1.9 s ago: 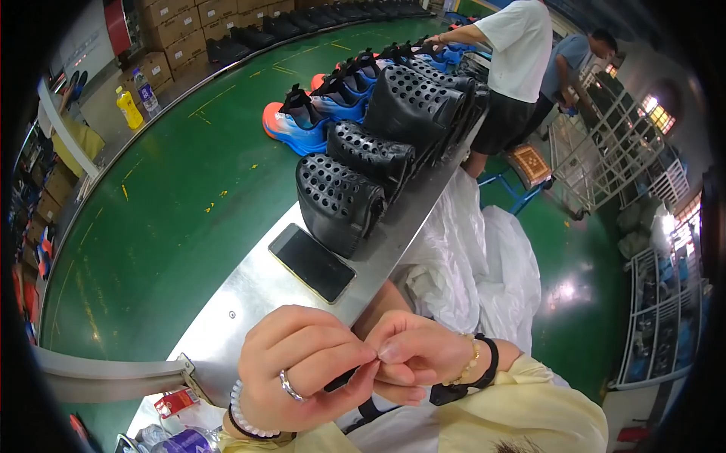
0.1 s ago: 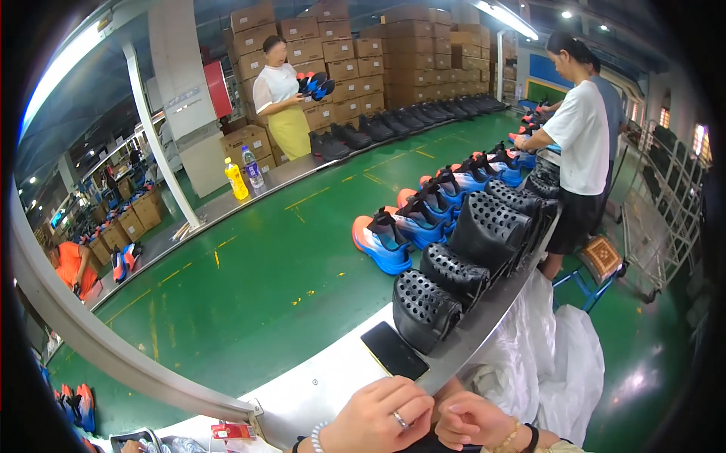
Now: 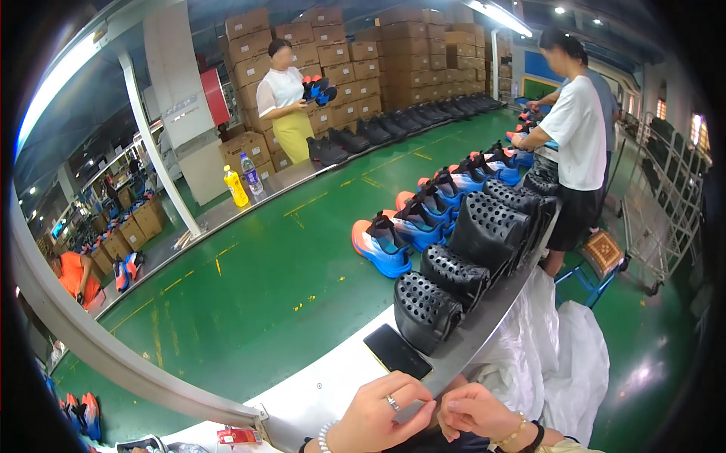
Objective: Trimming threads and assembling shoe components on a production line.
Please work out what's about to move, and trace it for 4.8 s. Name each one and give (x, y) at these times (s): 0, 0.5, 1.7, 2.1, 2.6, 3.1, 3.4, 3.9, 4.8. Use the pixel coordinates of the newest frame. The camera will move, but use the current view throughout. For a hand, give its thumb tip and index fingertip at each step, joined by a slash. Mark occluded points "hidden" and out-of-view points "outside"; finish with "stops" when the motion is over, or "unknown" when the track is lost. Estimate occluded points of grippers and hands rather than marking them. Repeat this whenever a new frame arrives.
blue and coral sneaker: (381, 247) (381, 247) (381, 247) (381, 247) (381, 247) (381, 247) (381, 247) (381, 247) (365, 262)
left hand: (432, 407)/(429, 399) (449, 418)/(454, 411) (448, 413)/(450, 408) (451, 414)/(455, 410) (451, 411)/(454, 405) (454, 414)/(457, 407) (457, 410)/(461, 405) (460, 408)/(462, 404) (386, 292)/(375, 273)
right hand: (450, 401)/(456, 422) (450, 413)/(463, 435) (449, 404)/(474, 430) (450, 409)/(479, 434) (450, 407)/(478, 433) (451, 408)/(475, 433) (454, 407)/(479, 431) (458, 401)/(486, 428) (555, 295)/(546, 300)

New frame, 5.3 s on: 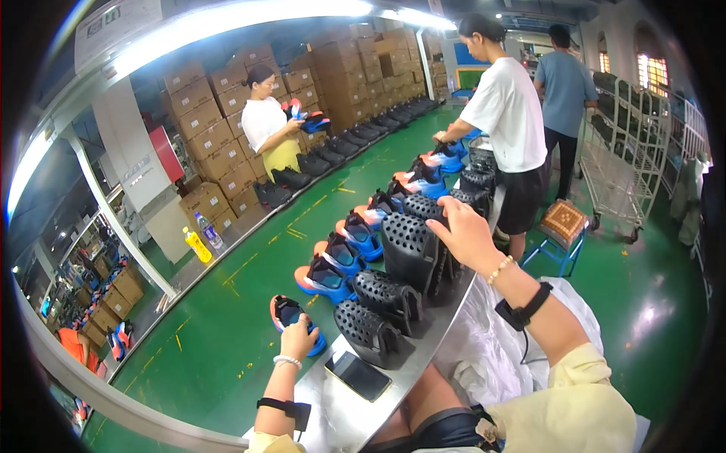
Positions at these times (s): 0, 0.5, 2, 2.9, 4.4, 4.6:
blue and coral sneaker: (292, 319) (288, 333) (261, 337) (279, 331) (242, 353) (242, 353)
blue and coral sneaker: (326, 280) (326, 280) (326, 280) (326, 280) (278, 325) (257, 330)
black perforated shoe insert: (427, 208) (423, 209) (278, 329) hidden hidden hidden
black perforated shoe insert: hidden hidden (413, 211) (420, 204) (358, 248) (300, 305)
left hand: (319, 328)/(307, 320) (297, 326)/(278, 306) (302, 360)/(290, 355) (281, 344)/(264, 325) (322, 328)/(312, 324) (307, 345)/(298, 333)
right hand: (432, 221)/(445, 208) (416, 244)/(438, 227) (276, 344)/(284, 341) (433, 206)/(438, 191) (391, 253)/(393, 222) (320, 312)/(323, 285)

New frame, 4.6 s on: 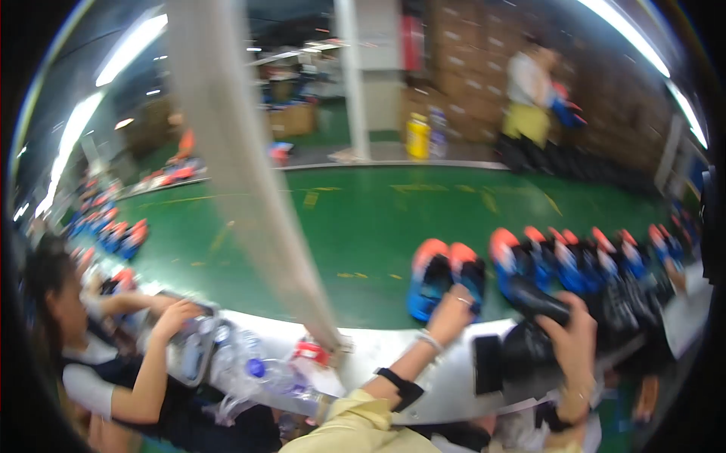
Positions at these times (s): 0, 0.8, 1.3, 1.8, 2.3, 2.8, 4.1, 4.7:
blue and coral sneaker: (466, 277) (455, 284) (458, 284) (459, 281) (463, 285) (430, 271) (406, 270) (406, 270)
blue and coral sneaker: (508, 260) (508, 260) (508, 260) (508, 260) (508, 260) (508, 260) (475, 284) (477, 278)
black perforated shoe insert: (535, 300) (465, 277) (467, 275) (467, 274) hidden hidden hidden hidden
black perforated shoe insert: hidden hidden hidden hidden hidden (644, 296) (488, 279) (487, 268)
left hand: (469, 314)/(472, 299) (467, 322)/(461, 305) (471, 321)/(465, 304) (469, 318)/(463, 301) (472, 322)/(466, 307) (434, 302)/(423, 284) (489, 313)/(472, 288) (486, 314)/(481, 302)
right hand: (544, 320)/(560, 299) (465, 292)/(468, 290) (460, 281)/(469, 285) (464, 277)/(468, 289) (657, 285)/(660, 281) (632, 317)/(639, 320) (487, 279)/(500, 276) (479, 273)/(482, 275)

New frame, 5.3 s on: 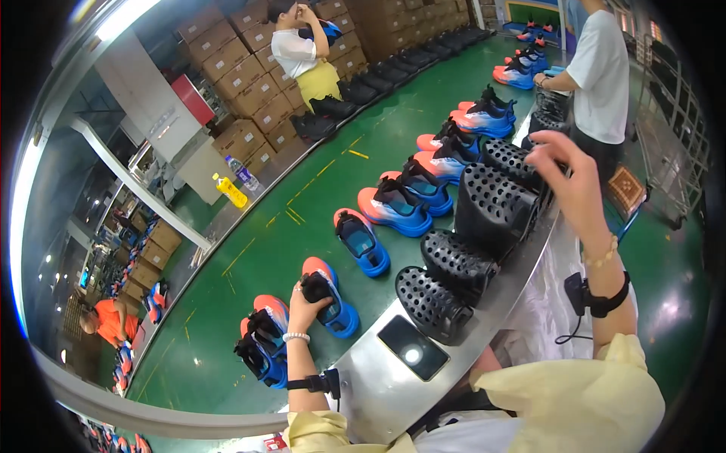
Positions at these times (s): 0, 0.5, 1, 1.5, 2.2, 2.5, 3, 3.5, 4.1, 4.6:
blue and coral sneaker: (329, 297) (327, 298) (328, 297) (326, 302) (300, 318) stops
blue and coral sneaker: (361, 241) (361, 241) (361, 241) (361, 241) (338, 282) (332, 286) (333, 281) (331, 285) (335, 274) (305, 307)
black perforated shoe insert: (508, 160) (516, 159) (525, 152) (554, 137) (335, 273) (341, 271) (347, 262) (339, 265) hidden hidden
left hand: (327, 300)/(306, 278) (327, 303)/(308, 285) (323, 304)/(308, 283) (332, 280)/(311, 263) (371, 303)/(356, 292) (369, 304)/(355, 295) (368, 306)/(354, 297) (365, 303)/(352, 298) (366, 301)/(349, 295) (365, 275)/(346, 260)
right hand: (532, 167)/(532, 145) (529, 176)/(542, 152) (539, 171)/(547, 144) (578, 164)/(581, 137) (329, 286)/(345, 262) (333, 286)/(341, 272) (348, 277)/(351, 272) (335, 285)/(347, 280) (327, 286)/(336, 280) (521, 211)/(515, 207)

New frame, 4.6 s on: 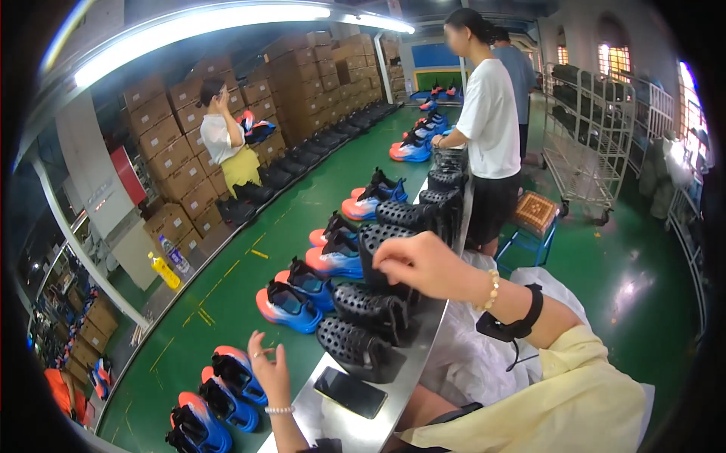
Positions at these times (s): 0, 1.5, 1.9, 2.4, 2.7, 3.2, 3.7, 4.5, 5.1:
blue and coral sneaker: (288, 307) (267, 364) (261, 362) (258, 361) (269, 364) (262, 368) (257, 374) (250, 378) (250, 378)
blue and coral sneaker: (306, 285) (306, 285) (306, 285) (306, 285) (306, 285) (306, 285) (306, 285) (306, 285) (280, 341)
black perforated shoe insert: (406, 215) (265, 360) (258, 352) hidden hidden hidden hidden hidden hidden
black perforated shoe insert: hidden (407, 209) (407, 209) (407, 209) (407, 209) (407, 209) (407, 209) (411, 203) (355, 191)
left hand: (279, 350)/(260, 337) (297, 378)/(264, 372) (298, 378)/(280, 371) (287, 384)/(270, 374) (260, 368)/(233, 355) (258, 368)/(238, 355) (252, 381)/(235, 364) (292, 328)/(273, 313) (306, 354)/(291, 348)
right hand: (385, 267)/(382, 264) (266, 362)/(278, 347) (265, 362)/(271, 353) (255, 374)/(260, 365) (349, 419)/(342, 410) (390, 414)/(381, 410) (408, 408)/(397, 405) (421, 215)/(428, 192) (373, 214)/(378, 182)

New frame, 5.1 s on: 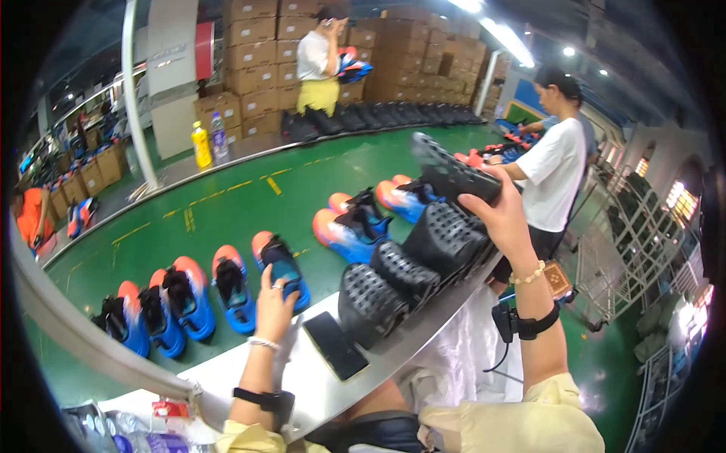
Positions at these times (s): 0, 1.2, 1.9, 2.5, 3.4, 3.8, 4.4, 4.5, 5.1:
blue and coral sneaker: (280, 268) (272, 266) stops
black perforated shoe insert: (454, 172) (282, 253) (271, 254) hidden hidden hidden hidden hidden hidden
left hand: (299, 294)/(288, 280) (295, 298)/(281, 284) (291, 299)/(279, 289) (271, 305)/(264, 291) (362, 358)/(335, 364) (370, 355)/(351, 365) (375, 340)/(350, 350) (378, 340)/(354, 350) (385, 332)/(363, 339)
right hand: (460, 202)/(476, 177) (281, 266)/(286, 261) (261, 259)/(276, 258) (298, 289)/(290, 284) (359, 347)/(372, 374) (365, 343)/(378, 370) (369, 336)/(384, 357) (372, 335)/(386, 356) (376, 326)/(381, 344)

